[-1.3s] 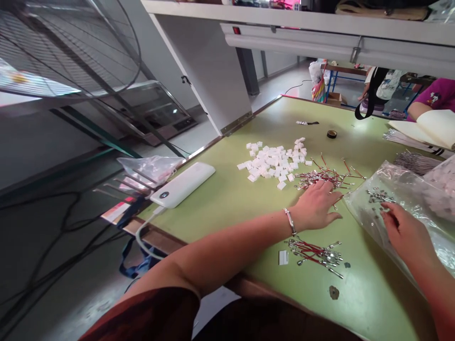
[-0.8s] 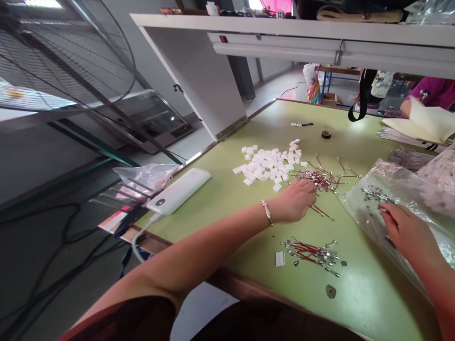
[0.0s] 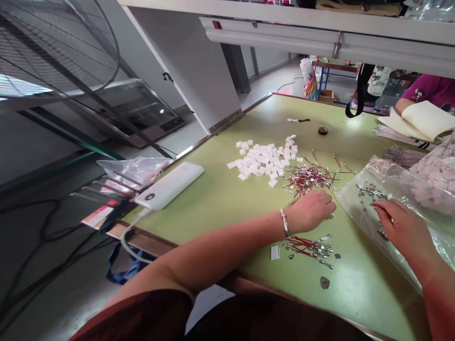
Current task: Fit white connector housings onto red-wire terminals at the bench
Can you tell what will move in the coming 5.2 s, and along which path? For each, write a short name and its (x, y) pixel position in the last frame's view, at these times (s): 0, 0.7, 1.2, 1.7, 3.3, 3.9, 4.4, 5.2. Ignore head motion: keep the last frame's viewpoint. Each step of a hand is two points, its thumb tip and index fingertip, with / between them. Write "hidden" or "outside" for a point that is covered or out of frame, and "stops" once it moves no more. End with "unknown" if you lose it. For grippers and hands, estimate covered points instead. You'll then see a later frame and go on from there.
red wire with metal ends: (322, 209) (325, 206) (325, 209) (325, 215) (328, 213) (321, 218) (309, 230) (309, 230)
red wire with metal ends: hidden hidden hidden hidden hidden hidden (313, 188) (318, 205)
small metal connector: (373, 204) (342, 209) (336, 211) (333, 219) (334, 213) (331, 222) hidden hidden
left hand: (330, 214)/(327, 212) (328, 208)/(328, 211) (332, 214)/(329, 218) (328, 218)/(325, 224) (328, 212)/(327, 221) (321, 211)/(320, 203) (315, 187)/(315, 191) (322, 205)/(323, 208)
right hand: (379, 208)/(373, 206) (344, 212)/(341, 213) (338, 214)/(335, 217) (336, 222)/(336, 230) (338, 217)/(335, 221) (333, 225)/(331, 233) unknown

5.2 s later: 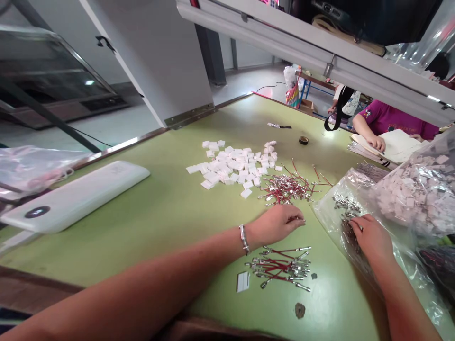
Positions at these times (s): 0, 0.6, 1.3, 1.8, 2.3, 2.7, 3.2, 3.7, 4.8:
red wire with metal ends: (297, 220) (304, 229) (307, 232) (304, 233) (283, 244) stops
left hand: (302, 221)/(303, 224) (307, 229)/(308, 238) (309, 233)/(307, 240) (305, 228)/(300, 226) (283, 206)/(294, 206) (287, 208)/(294, 208) (286, 208)/(295, 208) (290, 200)/(304, 190) (309, 215)/(312, 223)
right hand: (354, 221)/(351, 223) (315, 236)/(309, 239) (316, 239)/(310, 243) (309, 239)/(307, 248) (341, 226)/(337, 229) (328, 180)/(328, 182) (320, 171)/(323, 169) (310, 178)/(315, 184) (296, 223)/(299, 234)

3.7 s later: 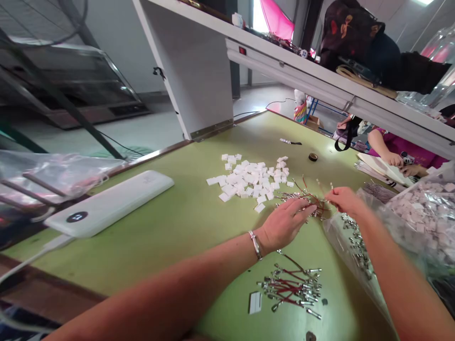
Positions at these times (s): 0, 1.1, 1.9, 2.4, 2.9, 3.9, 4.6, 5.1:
red wire with metal ends: hidden (319, 235) (322, 237) (342, 226) (333, 229) (315, 235) (315, 253) (305, 251)
left hand: (303, 218)/(316, 209) (322, 235)/(325, 244) (322, 238)/(320, 252) (311, 216)/(316, 224) (314, 219)/(314, 231) (320, 236)/(311, 250) (308, 248)/(316, 257) (311, 226)/(311, 225)
right hand: (321, 196)/(325, 202) (311, 243)/(311, 255) (355, 240)/(349, 234) (358, 241)/(355, 237) (329, 250)/(324, 243) (327, 241)/(325, 244) (324, 254)/(322, 263) (328, 248)/(323, 249)

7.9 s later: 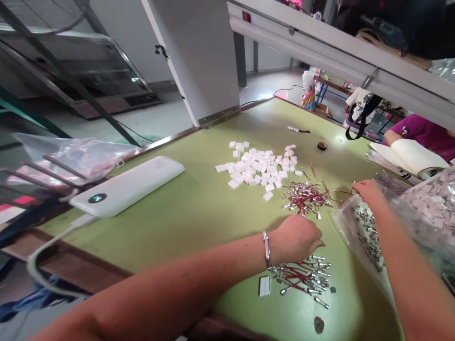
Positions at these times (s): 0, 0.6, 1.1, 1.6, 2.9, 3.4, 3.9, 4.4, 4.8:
red wire with metal ends: (343, 192) (342, 192) (347, 184) hidden (331, 225) (326, 229) (328, 226) (330, 227) (331, 239)
small metal connector: hidden hidden hidden hidden hidden (342, 219) (331, 226) (333, 227) (328, 237)
left hand: (323, 244)/(308, 246) (322, 244)/(307, 244) (324, 228)/(314, 232) (323, 225)/(315, 231) (326, 222)/(326, 232) (328, 227)/(325, 237) (324, 228)/(318, 238) (323, 227)/(321, 237) (312, 235)/(315, 241)
right hand: (348, 185)/(351, 183) (347, 194)/(344, 193) (349, 187)/(347, 187) (342, 183)/(343, 181) (358, 213)/(355, 213) (345, 224)/(343, 223) (336, 230)/(330, 230) (336, 232)/(331, 230) (330, 239)/(324, 243)

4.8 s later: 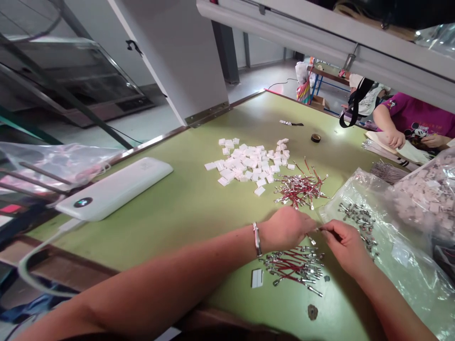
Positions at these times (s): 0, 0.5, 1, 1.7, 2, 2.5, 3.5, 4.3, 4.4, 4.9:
red wire with metal ends: hidden (312, 229) (312, 211) (315, 216) (316, 227) (308, 238) hidden hidden hidden hidden
small metal connector: hidden hidden hidden (321, 216) (320, 227) hidden hidden hidden hidden hidden
left hand: (305, 227)/(308, 232) (305, 226)/(306, 233) (313, 213)/(311, 226) (313, 217)/(312, 227) (307, 230)/(309, 232) (315, 227)/(299, 232) (316, 208)/(314, 220) (308, 215)/(313, 216) (308, 217)/(310, 216) (313, 206)/(311, 217)
right hand: (323, 230)/(317, 235) (347, 209)/(346, 212) (350, 206)/(350, 209) (326, 221)/(318, 221) (325, 231)/(317, 234) (322, 187)/(319, 187) (318, 206)/(308, 201) (312, 216)/(309, 217) (310, 220)/(307, 223) (349, 206)/(347, 209)

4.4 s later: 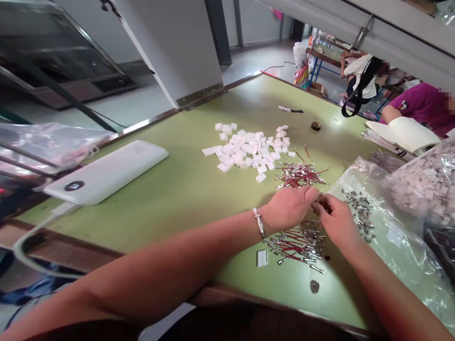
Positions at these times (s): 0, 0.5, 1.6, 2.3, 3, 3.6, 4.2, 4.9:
red wire with metal ends: hidden (309, 192) (312, 199) (306, 218) hidden hidden hidden hidden
red wire with metal ends: hidden hidden hidden (309, 188) (312, 202) (318, 215) (304, 216) hidden
red wire with metal ends: hidden hidden hidden hidden hidden hidden (307, 188) (318, 210)
small metal connector: hidden hidden hidden hidden (322, 201) (322, 214) hidden hidden
left hand: (310, 202)/(311, 202) (315, 192)/(313, 203) (316, 204)/(310, 213) (314, 192)/(311, 202) (316, 205)/(310, 216) (312, 217)/(307, 222) (312, 187)/(311, 198) (316, 210)/(312, 219)
right hand: (312, 206)/(309, 208) (348, 193)/(346, 197) (327, 210)/(320, 211) (344, 196)/(341, 197) (325, 205)/(322, 206) (322, 214)/(325, 227) (345, 200)/(341, 201) (325, 212)/(326, 221)

